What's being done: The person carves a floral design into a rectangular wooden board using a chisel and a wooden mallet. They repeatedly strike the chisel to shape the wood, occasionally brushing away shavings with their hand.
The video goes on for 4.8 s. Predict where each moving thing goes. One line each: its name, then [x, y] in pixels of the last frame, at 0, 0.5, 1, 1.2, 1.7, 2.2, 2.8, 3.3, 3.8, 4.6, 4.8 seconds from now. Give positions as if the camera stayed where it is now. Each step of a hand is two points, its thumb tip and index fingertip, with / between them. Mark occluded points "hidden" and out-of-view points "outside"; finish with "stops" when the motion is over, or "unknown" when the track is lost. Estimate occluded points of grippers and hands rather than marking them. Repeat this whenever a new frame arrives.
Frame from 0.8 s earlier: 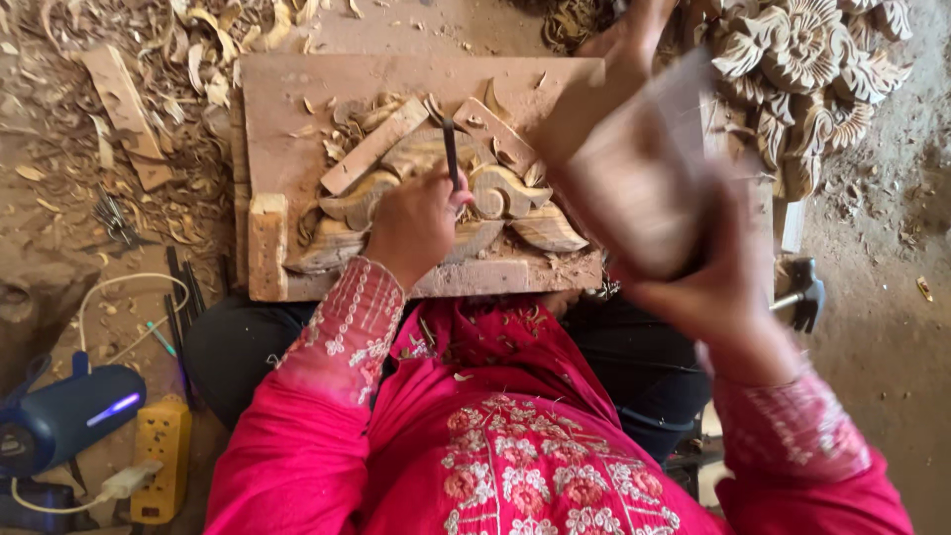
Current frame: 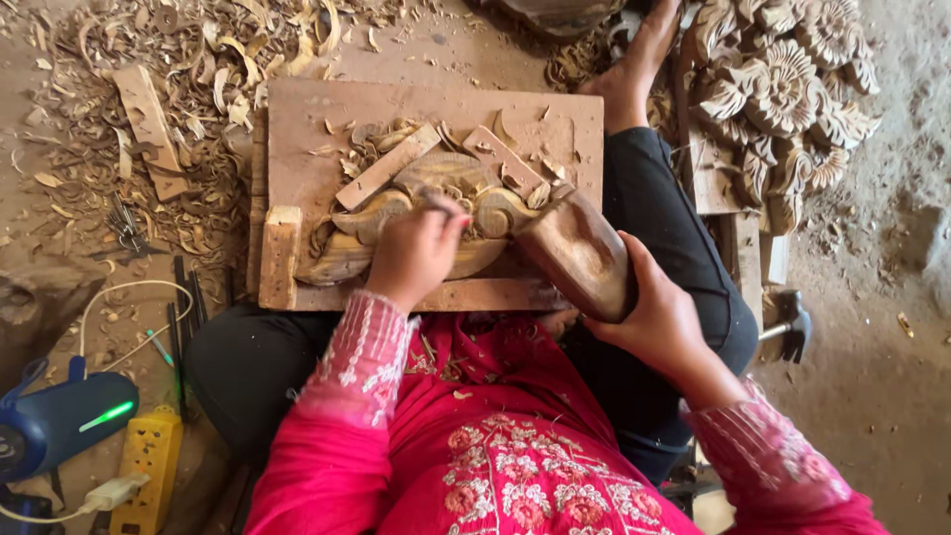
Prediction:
thin metal chisel: [443, 207] [367, 226] [424, 206] [447, 213] hidden hidden [442, 210] [404, 261] [485, 261] [452, 286] [441, 283]
wooden block mallet: [576, 253] [584, 253] [590, 245] [707, 134] [588, 135] [633, 156] [654, 132] [607, 134] [667, 227] [678, 264] [680, 266]
left hand: [464, 212]/[456, 213] [416, 223]/[405, 223] [458, 215]/[446, 216] [472, 220]/[461, 217] [468, 219]/[460, 218] [462, 269]/[466, 264] [463, 218]/[458, 223] [446, 242]/[445, 242] [480, 265]/[494, 251] [482, 289]/[461, 251] [486, 290]/[460, 276]
right hand: [589, 316]/[629, 226] [590, 320]/[631, 233] [600, 314]/[651, 220] [611, 258]/[736, 140] [602, 181]/[637, 90] [638, 239]/[712, 133] [612, 227]/[698, 120] [607, 234]/[703, 114] [648, 302]/[731, 218] [661, 329]/[743, 255] [663, 332]/[744, 259]

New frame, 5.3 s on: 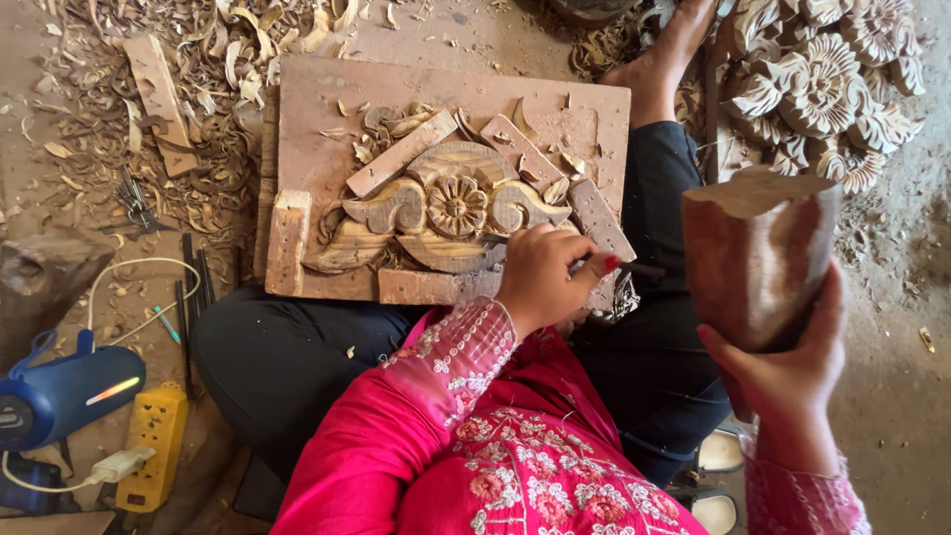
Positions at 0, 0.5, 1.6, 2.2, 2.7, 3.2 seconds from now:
thin metal chisel: [594, 260] [571, 223] [396, 193] [448, 193] [449, 191] [469, 215]
wooden block mallet: [758, 260] [697, 224] [591, 265] [595, 261] [624, 246] [555, 135]
left hand: [617, 261]/[586, 267] [613, 218]/[583, 234] [439, 210]/[429, 209] [470, 220]/[460, 215] [457, 216]/[462, 212] [473, 211]/[471, 200]
right hand: [706, 329]/[827, 265] [678, 308]/[792, 178] [593, 333]/[643, 241] [599, 330]/[646, 240] [618, 321]/[689, 225] [612, 189]/[648, 111]

